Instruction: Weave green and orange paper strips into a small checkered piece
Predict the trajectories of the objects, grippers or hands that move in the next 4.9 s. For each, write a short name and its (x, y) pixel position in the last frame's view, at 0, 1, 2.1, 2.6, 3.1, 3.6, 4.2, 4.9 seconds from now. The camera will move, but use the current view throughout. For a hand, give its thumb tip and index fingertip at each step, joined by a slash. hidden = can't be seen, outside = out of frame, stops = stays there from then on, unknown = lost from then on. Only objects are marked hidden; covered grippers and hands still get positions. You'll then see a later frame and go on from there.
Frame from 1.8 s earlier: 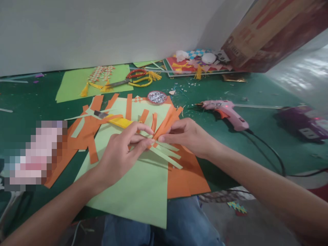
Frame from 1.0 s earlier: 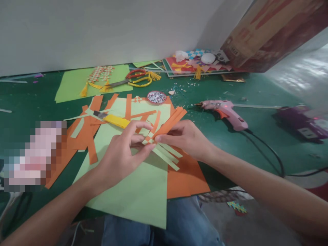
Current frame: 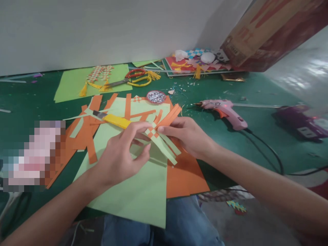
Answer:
green and orange woven paper strips: (158, 131) (157, 134) (157, 133) (157, 133) (155, 135) (156, 137) stops
left hand: (147, 145)/(152, 127) (150, 138)/(149, 135) (148, 135)/(150, 130) (150, 136)/(150, 129) (147, 135)/(147, 137) (149, 136)/(148, 141) (151, 138)/(148, 147) (151, 139)/(149, 147)
right hand: (154, 132)/(168, 138) (152, 134)/(171, 139) (149, 140)/(171, 145) (151, 137)/(170, 143) (149, 137)/(184, 140) (152, 138)/(166, 143) (153, 136)/(158, 141) (151, 138)/(179, 141)

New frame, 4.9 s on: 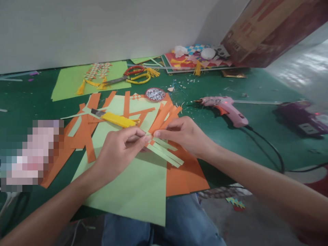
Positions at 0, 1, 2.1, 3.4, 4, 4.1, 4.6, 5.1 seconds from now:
green and orange woven paper strips: (155, 137) (154, 135) (154, 134) (153, 133) (153, 133) (153, 133) (153, 133) (155, 128)
left hand: (149, 136)/(148, 145) (147, 133)/(145, 128) (148, 132)/(143, 130) (148, 131)/(145, 120) (150, 131)/(146, 117) (151, 131)/(146, 117) (151, 136)/(147, 117) (147, 138)/(149, 119)
right hand: (150, 136)/(178, 139) (149, 139)/(161, 144) (150, 138)/(161, 142) (150, 136)/(158, 142) (148, 138)/(161, 144) (148, 137)/(161, 144) (149, 137)/(159, 142) (156, 128)/(161, 134)

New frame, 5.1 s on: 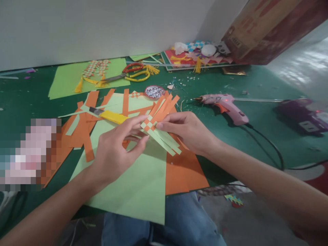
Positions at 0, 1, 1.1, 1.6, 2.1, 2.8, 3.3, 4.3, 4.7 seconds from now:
green and orange woven paper strips: (154, 126) (154, 128) (154, 127) (152, 128) (152, 128) (152, 130) (152, 133) (154, 141) (148, 142)
left hand: (146, 136)/(148, 117) (148, 131)/(145, 119) (148, 131)/(146, 123) (147, 129)/(146, 115) (147, 129)/(146, 120) (149, 130)/(145, 121) (149, 130)/(146, 139) (133, 128)/(135, 130) (144, 143)/(141, 149)
right hand: (154, 126)/(160, 132) (153, 129)/(163, 134) (153, 129)/(164, 134) (150, 131)/(159, 136) (149, 134)/(156, 138) (147, 134)/(160, 140) (146, 139)/(157, 143) (152, 149)/(163, 152) (147, 152)/(158, 155)

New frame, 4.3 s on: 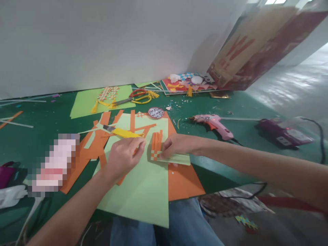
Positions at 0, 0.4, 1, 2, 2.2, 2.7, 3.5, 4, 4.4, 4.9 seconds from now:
pink hot glue gun: (213, 122) (213, 122) (213, 122) (213, 122) (213, 122) (213, 122) (204, 123) (180, 139) stops
left hand: (144, 142)/(145, 144) (151, 154)/(149, 159) (150, 156)/(150, 159) (160, 163)/(150, 164) (161, 161)/(151, 164) (157, 156)/(150, 166) stops
right hand: (158, 159)/(167, 161) (154, 161)/(163, 164) (183, 153)/(192, 160) (175, 156)/(171, 160) (171, 154)/(165, 159) (185, 135)/(182, 130) (204, 136)/(212, 131) (188, 148)/(193, 146) (189, 149)/(192, 150) (189, 149)/(193, 149)

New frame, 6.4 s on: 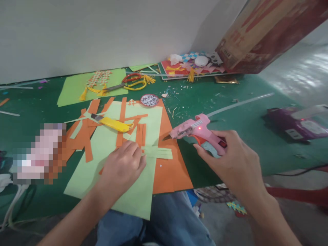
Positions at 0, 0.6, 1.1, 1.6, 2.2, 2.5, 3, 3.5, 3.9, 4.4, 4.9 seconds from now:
pink hot glue gun: (198, 128) (203, 127) (208, 126) (209, 124) (206, 126) stops
left hand: (143, 153)/(139, 160) (142, 151)/(140, 159) (144, 152)/(139, 160) (144, 153)/(138, 158) (138, 153)/(136, 157) (137, 154)/(136, 157) (135, 152)/(134, 158) (137, 154)/(135, 158) stops
right hand: (197, 141)/(208, 137) (201, 141)/(215, 137) (206, 138)/(219, 136) (205, 134)/(215, 134) (210, 135)/(223, 137) (209, 136)/(220, 149) (199, 146)/(210, 167) (198, 151)/(211, 169) (200, 152)/(213, 169) (199, 150)/(213, 170) (170, 148)/(168, 149)

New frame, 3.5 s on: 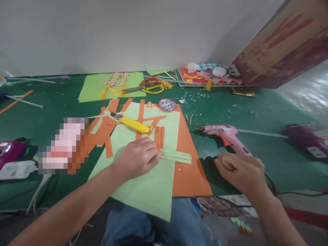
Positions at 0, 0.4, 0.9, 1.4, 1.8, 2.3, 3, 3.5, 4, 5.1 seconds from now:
pink hot glue gun: (227, 133) (227, 133) (227, 133) (227, 133) (227, 133) (227, 133) (227, 133) (227, 133) (229, 132) (194, 133)
left hand: (161, 152)/(156, 157) (161, 152)/(156, 156) (162, 151)/(157, 156) (162, 151)/(158, 155) (162, 152)/(159, 155) (165, 150)/(159, 153) (168, 151)/(160, 151) (163, 146)/(159, 151) stops
right hand: (223, 156)/(237, 175) (224, 157)/(239, 176) (223, 156)/(239, 176) (193, 150)/(189, 152) (191, 151)/(191, 157) (188, 144)/(192, 154) (179, 141)/(181, 152) (196, 138)/(192, 143) (223, 142)/(232, 143) (198, 143)/(201, 137)

